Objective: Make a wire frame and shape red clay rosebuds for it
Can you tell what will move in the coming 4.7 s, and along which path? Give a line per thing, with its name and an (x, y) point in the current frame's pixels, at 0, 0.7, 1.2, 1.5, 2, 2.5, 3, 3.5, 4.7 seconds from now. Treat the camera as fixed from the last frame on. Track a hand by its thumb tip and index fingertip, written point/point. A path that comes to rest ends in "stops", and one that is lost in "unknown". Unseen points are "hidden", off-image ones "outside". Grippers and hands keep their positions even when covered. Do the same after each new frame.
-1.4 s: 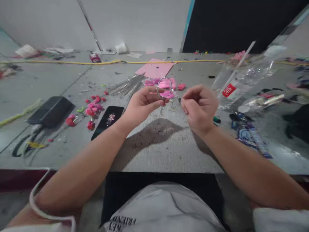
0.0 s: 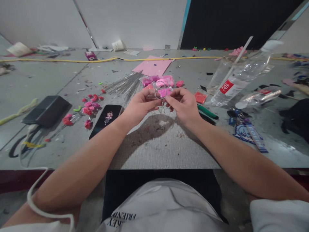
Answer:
round silver wire frame: (160, 97) (167, 104) (164, 107) (163, 111) (161, 112) (161, 117) (161, 112) stops
left hand: (163, 103)/(160, 97) (159, 106)/(156, 108) (164, 103)/(162, 104) (163, 106)/(163, 109) (161, 110)/(161, 112) (161, 111)/(160, 111) (160, 111)/(160, 111) (160, 110)/(158, 107) (162, 107)/(162, 104)
right hand: (165, 97)/(170, 98) (173, 91)/(178, 92) (165, 96)/(169, 97) (160, 105)/(163, 105) (162, 108)/(163, 108) (163, 109)/(162, 110) (164, 109)/(161, 111) (163, 109)/(156, 108) (159, 106)/(159, 106)

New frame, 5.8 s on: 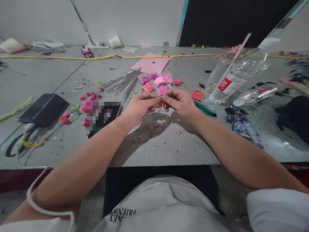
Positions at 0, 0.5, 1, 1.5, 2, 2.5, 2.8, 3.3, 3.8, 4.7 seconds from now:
round silver wire frame: (161, 108) (161, 108) (160, 105) (159, 104) (160, 102) (166, 104) (167, 105) (167, 106) (168, 108) (168, 110)
left hand: (162, 99)/(158, 100) (162, 101)/(163, 99) (159, 95)/(156, 99) (156, 95)/(156, 97) (156, 96)/(155, 97) (164, 100)/(162, 102) (164, 101)/(163, 102) (165, 101)/(164, 102) (165, 105)/(165, 103) (165, 111)/(165, 106)
right hand: (162, 98)/(163, 101) (163, 104)/(163, 106) (164, 104)/(165, 108) (161, 101)/(165, 102) (161, 97)/(160, 97) (166, 95)/(161, 93) (166, 95)/(164, 96) (165, 94)/(162, 94) (165, 95)/(163, 98) (164, 95)/(163, 100)

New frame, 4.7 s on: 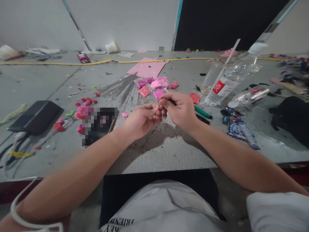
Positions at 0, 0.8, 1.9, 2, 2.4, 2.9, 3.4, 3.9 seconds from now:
round silver wire frame: (163, 115) (163, 115) (164, 116) (164, 116) (163, 116) (163, 114) (163, 115) (160, 110)
left hand: (160, 116)/(161, 111) (158, 118)/(160, 112) (159, 119)/(160, 112) (159, 118)/(160, 113) (159, 116)/(160, 111) (161, 114)/(160, 111) (161, 107)/(161, 109) (158, 105)/(157, 109)

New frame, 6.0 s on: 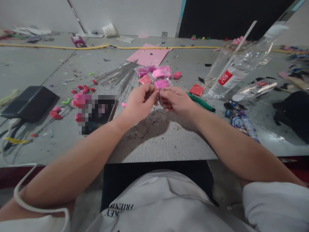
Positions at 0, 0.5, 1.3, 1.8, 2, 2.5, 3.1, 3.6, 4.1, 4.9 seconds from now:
green-handled pliers: (199, 101) (199, 101) (199, 101) (199, 101) (199, 101) (199, 101) (183, 90) (174, 90) (176, 92) (177, 93)
left hand: (162, 93)/(158, 98) (158, 96)/(158, 100) (158, 93)/(157, 96) (160, 91)/(158, 92) (160, 91)/(154, 90) (157, 91)/(155, 94) (155, 89)/(153, 90) (157, 87)/(153, 85) stops
right hand: (156, 92)/(163, 101) (155, 95)/(163, 103) (156, 91)/(158, 99) (157, 93)/(158, 89) (158, 91)/(157, 93) (178, 99)/(185, 96) (186, 105)/(182, 98) (181, 108)/(173, 97) (182, 105)/(176, 99) (184, 105)/(181, 101)

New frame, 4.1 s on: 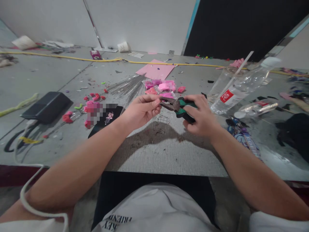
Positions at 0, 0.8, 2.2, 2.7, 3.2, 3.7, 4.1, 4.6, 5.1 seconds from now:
green-handled pliers: (181, 108) (182, 110) (183, 107) (184, 109) (185, 109) (184, 108) (184, 109) (190, 100) (183, 107)
left hand: (161, 102)/(158, 100) (162, 103)/(158, 102) (164, 101)/(161, 98) (165, 102)/(162, 100) (166, 104)/(163, 101) (164, 101)/(161, 99) (165, 101)/(162, 101) (164, 101)/(162, 97) (166, 108)/(164, 103)
right hand: (186, 118)/(180, 113) (188, 119)/(184, 115) (187, 117)/(184, 114) (187, 117)/(187, 115) (188, 116)/(189, 116) (187, 117)/(186, 116) (188, 117)/(186, 115) (196, 110)/(190, 104) (182, 112)/(187, 108)

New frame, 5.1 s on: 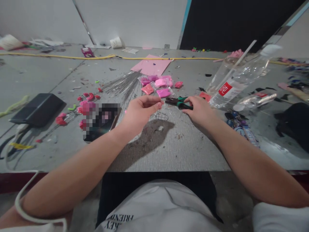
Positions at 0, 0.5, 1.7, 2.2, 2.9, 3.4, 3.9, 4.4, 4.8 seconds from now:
round silver wire frame: (162, 116) (168, 119) (171, 106) (157, 97) (167, 107) (184, 105) (184, 112) (183, 112) (181, 111)
left hand: (163, 105)/(161, 100) (171, 114)/(168, 109) (164, 105)/(161, 105) (171, 109)/(165, 108) (174, 114)/(165, 112) (177, 116)/(172, 110) (175, 112)/(171, 115) (169, 114)/(170, 113) (167, 112)/(166, 116)
right hand: (180, 108)/(185, 104) (166, 109)/(170, 116) (196, 91)/(196, 99) (184, 106)/(187, 118) (180, 109)/(184, 121) (177, 107)/(180, 113) (174, 110)/(176, 113) (175, 111)/(176, 112) (180, 103)/(180, 112)

